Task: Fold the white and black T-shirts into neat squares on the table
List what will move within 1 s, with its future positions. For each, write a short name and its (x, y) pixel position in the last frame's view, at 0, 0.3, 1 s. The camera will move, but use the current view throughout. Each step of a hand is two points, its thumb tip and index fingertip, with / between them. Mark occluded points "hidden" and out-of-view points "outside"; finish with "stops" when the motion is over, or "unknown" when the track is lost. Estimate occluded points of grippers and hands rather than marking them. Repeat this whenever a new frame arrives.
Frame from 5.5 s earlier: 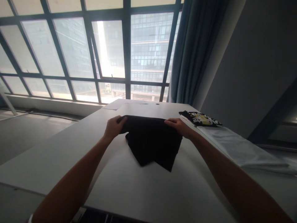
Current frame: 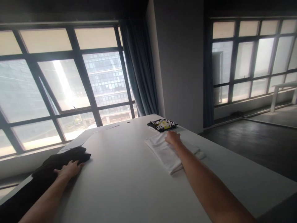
white garment: (167, 154) (167, 153) (131, 166)
right hand: (166, 138)/(167, 136) (167, 140)/(171, 139) (132, 145)/(130, 141)

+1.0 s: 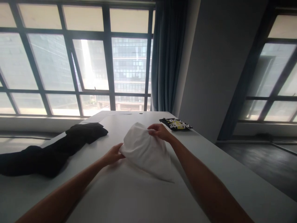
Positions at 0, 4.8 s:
right hand: (149, 133)/(147, 130) (160, 141)/(160, 139)

